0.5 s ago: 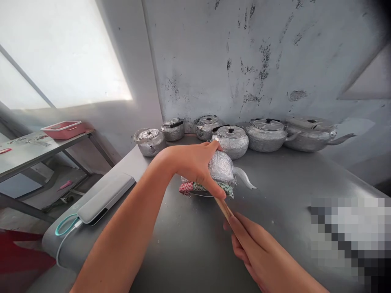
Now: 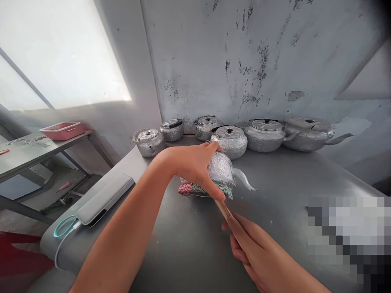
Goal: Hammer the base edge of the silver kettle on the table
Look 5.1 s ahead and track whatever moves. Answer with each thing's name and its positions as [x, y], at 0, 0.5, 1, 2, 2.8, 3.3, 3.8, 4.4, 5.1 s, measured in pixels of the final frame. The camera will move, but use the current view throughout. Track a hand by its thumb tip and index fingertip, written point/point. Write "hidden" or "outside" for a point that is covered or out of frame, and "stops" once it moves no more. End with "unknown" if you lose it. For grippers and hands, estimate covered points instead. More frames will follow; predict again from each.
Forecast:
hammer with wooden handle: [231, 220] [233, 221] [233, 220] [233, 220] [231, 219] [232, 220] [239, 217] [237, 221] [237, 220]
left hand: [227, 203]/[222, 153] [229, 205]/[223, 154] [229, 202]/[223, 152] [234, 204]/[225, 153] [233, 204]/[224, 152] [234, 203]/[225, 152] [245, 193]/[222, 155] [252, 200]/[225, 160] [252, 200]/[224, 161]
right hand: [229, 214]/[228, 238] [230, 211]/[231, 240] [230, 212]/[228, 236] [228, 210]/[226, 229] [224, 213]/[228, 236] [229, 214]/[228, 240] [236, 208]/[233, 232] [232, 214]/[231, 238] [232, 216]/[231, 240]

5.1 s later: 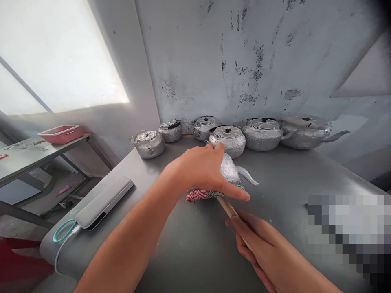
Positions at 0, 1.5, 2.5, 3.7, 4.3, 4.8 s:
silver kettle with braided handle: [217, 174] [200, 190] [206, 191] [205, 190] [207, 162] [219, 171]
hammer with wooden handle: [236, 220] [260, 202] [287, 192] [262, 190] [253, 188] [245, 206]
left hand: [250, 200]/[223, 161] [204, 149]/[201, 163] [229, 185]/[208, 180] [204, 159]/[195, 151] [204, 149]/[205, 138] [229, 184]/[228, 153]
right hand: [232, 216]/[231, 239] [260, 196]/[243, 203] [268, 189]/[274, 192] [255, 192]/[256, 202] [253, 195]/[257, 213] [249, 212]/[253, 227]

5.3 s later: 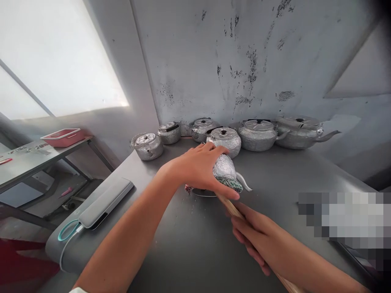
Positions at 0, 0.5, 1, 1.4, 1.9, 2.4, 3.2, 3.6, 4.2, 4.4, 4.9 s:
hammer with wooden handle: [239, 217] [245, 234] [237, 226] [240, 225] [239, 222] [234, 221] [233, 213] [230, 213] [232, 213] [232, 213] [230, 216]
left hand: [239, 199]/[230, 154] [237, 203]/[236, 157] [242, 201]/[236, 156] [241, 195]/[234, 154] [241, 195]/[234, 154] stops
right hand: [230, 215]/[231, 230] [226, 205]/[231, 227] [228, 206]/[226, 227] [228, 204]/[229, 229] [230, 205]/[229, 230] [229, 207]/[229, 231] [228, 208]/[228, 231] [226, 211]/[226, 233] [228, 209]/[227, 233] [228, 212]/[227, 234] [226, 216]/[226, 241]

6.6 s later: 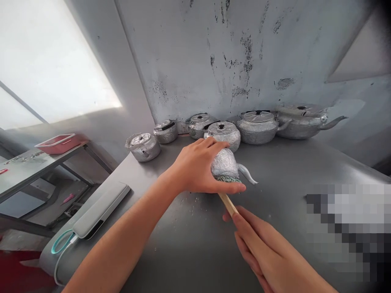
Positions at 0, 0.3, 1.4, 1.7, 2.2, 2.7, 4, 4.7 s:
right hand: [232, 211]/[225, 224] [237, 209]/[235, 235] [235, 212]/[230, 232] [235, 212]/[231, 237] [238, 211]/[237, 237] [237, 209]/[232, 235] [236, 216]/[234, 238] [236, 218]/[234, 229]

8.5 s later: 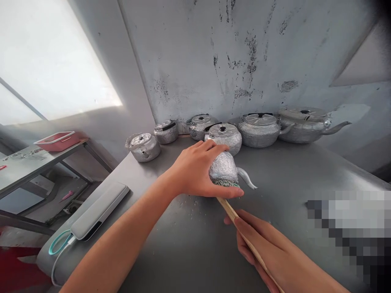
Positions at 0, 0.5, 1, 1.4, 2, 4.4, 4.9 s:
silver kettle with braided handle: [216, 171] [216, 171] [216, 172] [216, 173] [217, 173] [194, 160] [198, 183]
hammer with wooden handle: [235, 217] [231, 221] [231, 223] [230, 225] [230, 228] hidden [278, 168]
left hand: [242, 195]/[233, 151] [247, 199]/[236, 153] [250, 197]/[239, 155] [244, 198]/[237, 156] [243, 198]/[236, 156] [196, 148]/[196, 139] [198, 150]/[196, 155]
right hand: [234, 216]/[239, 247] [229, 240]/[220, 227] [225, 245]/[219, 238] [226, 251]/[221, 251] [226, 254]/[222, 254] unknown

